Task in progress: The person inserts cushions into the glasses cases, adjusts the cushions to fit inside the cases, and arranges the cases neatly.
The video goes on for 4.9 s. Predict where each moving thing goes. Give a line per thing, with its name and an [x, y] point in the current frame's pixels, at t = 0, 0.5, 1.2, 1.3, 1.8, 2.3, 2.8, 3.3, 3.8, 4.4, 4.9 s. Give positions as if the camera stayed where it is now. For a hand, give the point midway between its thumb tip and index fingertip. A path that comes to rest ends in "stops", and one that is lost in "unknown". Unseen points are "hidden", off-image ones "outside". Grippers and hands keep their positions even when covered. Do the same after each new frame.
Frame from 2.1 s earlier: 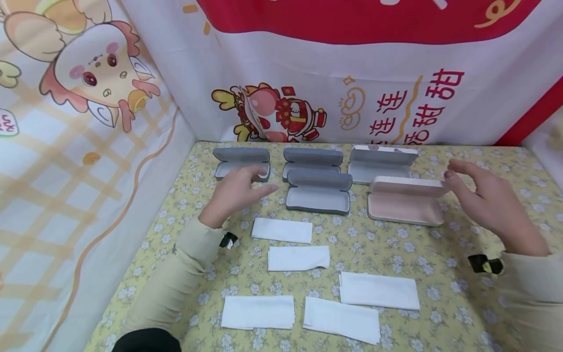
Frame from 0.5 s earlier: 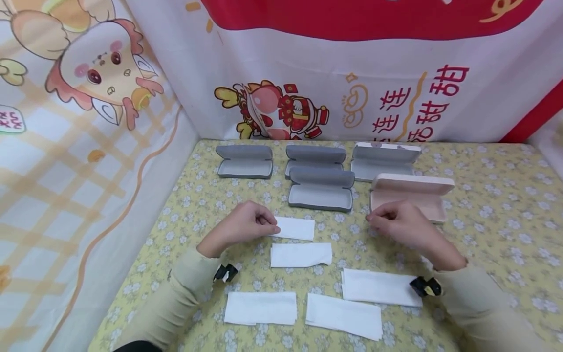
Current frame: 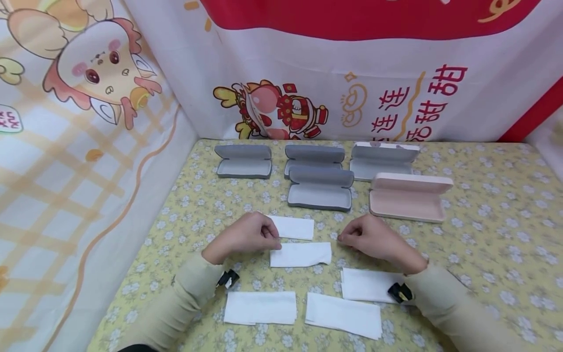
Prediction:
folded white cloth: [301, 255] [301, 255] [301, 255] [301, 255] [300, 254] [302, 251] [310, 240] [318, 221] [318, 207] [320, 198] [319, 192]
left hand: [274, 243] [271, 250] [272, 252] [273, 251] [273, 251] [278, 249] [285, 237] [291, 219] [293, 203] [295, 193] [293, 187]
right hand: [336, 238] [327, 246] [321, 248] [320, 247] [320, 249] [321, 246] [328, 230] [337, 215] [339, 202] [339, 198] [337, 191]

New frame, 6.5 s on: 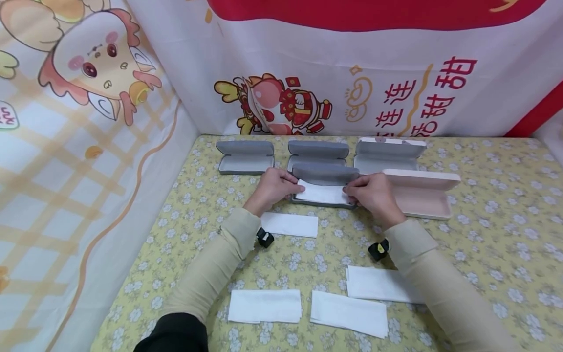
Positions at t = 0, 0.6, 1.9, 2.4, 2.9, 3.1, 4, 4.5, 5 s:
left hand: [297, 187] [286, 177] [289, 178] [291, 184] [291, 191] [291, 190] [272, 195] [265, 200] [259, 205]
right hand: [341, 190] [362, 186] [352, 181] [351, 188] [351, 195] [351, 196] [348, 203] [329, 212] [309, 216]

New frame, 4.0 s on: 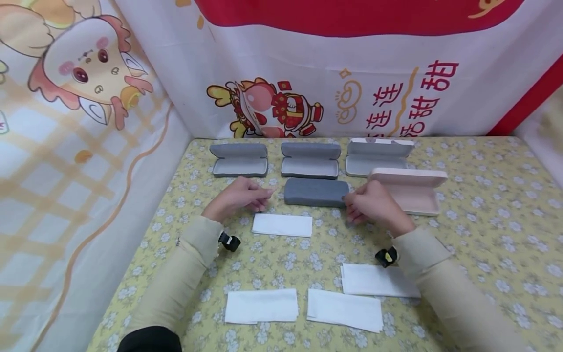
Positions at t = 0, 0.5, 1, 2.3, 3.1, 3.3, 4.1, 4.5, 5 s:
folded white cloth: [282, 225] [282, 225] [282, 225] [281, 225] [281, 225] [282, 225] [305, 213] [324, 207] [346, 205]
left hand: [267, 197] [259, 201] [254, 207] [253, 217] [254, 225] [254, 223] [272, 213] [292, 207] [312, 204]
right hand: [341, 203] [323, 212] [303, 216] [303, 223] [301, 227] [304, 226] [328, 211] [348, 206] [371, 203]

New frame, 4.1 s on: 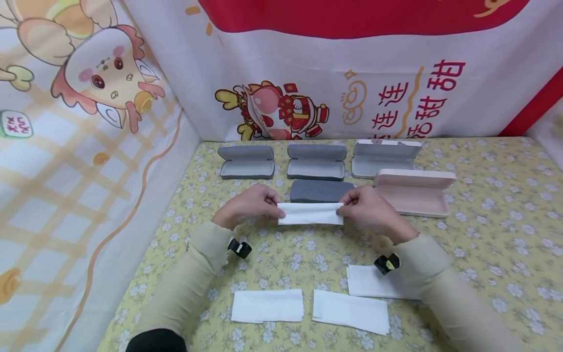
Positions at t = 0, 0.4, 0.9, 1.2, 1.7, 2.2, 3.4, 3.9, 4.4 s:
folded white cloth: [311, 213] [330, 208] [352, 205] [370, 204] [401, 200] [416, 197] [413, 202] stops
left hand: [278, 214] [297, 208] [318, 205] [334, 204] [362, 198] [378, 196] [378, 199] [367, 192] [376, 181]
right hand: [334, 211] [354, 206] [377, 203] [394, 199] [426, 196] [441, 192] [435, 200] [451, 193] [447, 187]

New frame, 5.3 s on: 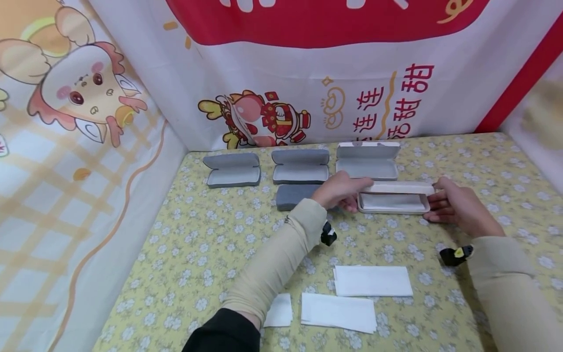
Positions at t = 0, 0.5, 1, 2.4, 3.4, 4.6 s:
left hand: [360, 191] [361, 196] [356, 196] [348, 234] [336, 274] [338, 277]
right hand: [423, 189] [422, 196] [425, 196] [412, 232] [394, 263] [393, 274]

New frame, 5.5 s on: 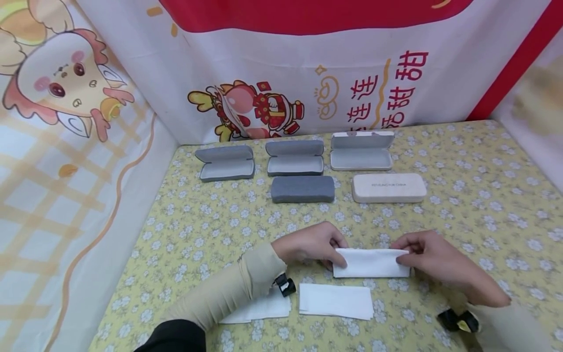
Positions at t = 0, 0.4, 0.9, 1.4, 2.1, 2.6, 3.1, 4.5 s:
folded white cloth: [371, 263] [374, 250] [371, 227] [369, 203] [370, 180] [369, 165] [365, 154] [362, 160]
left hand: [343, 263] [344, 249] [343, 223] [342, 198] [343, 175] [342, 161] [340, 152] [339, 160]
right hand: [387, 255] [391, 244] [390, 222] [387, 201] [386, 179] [384, 163] [381, 152] [374, 157]

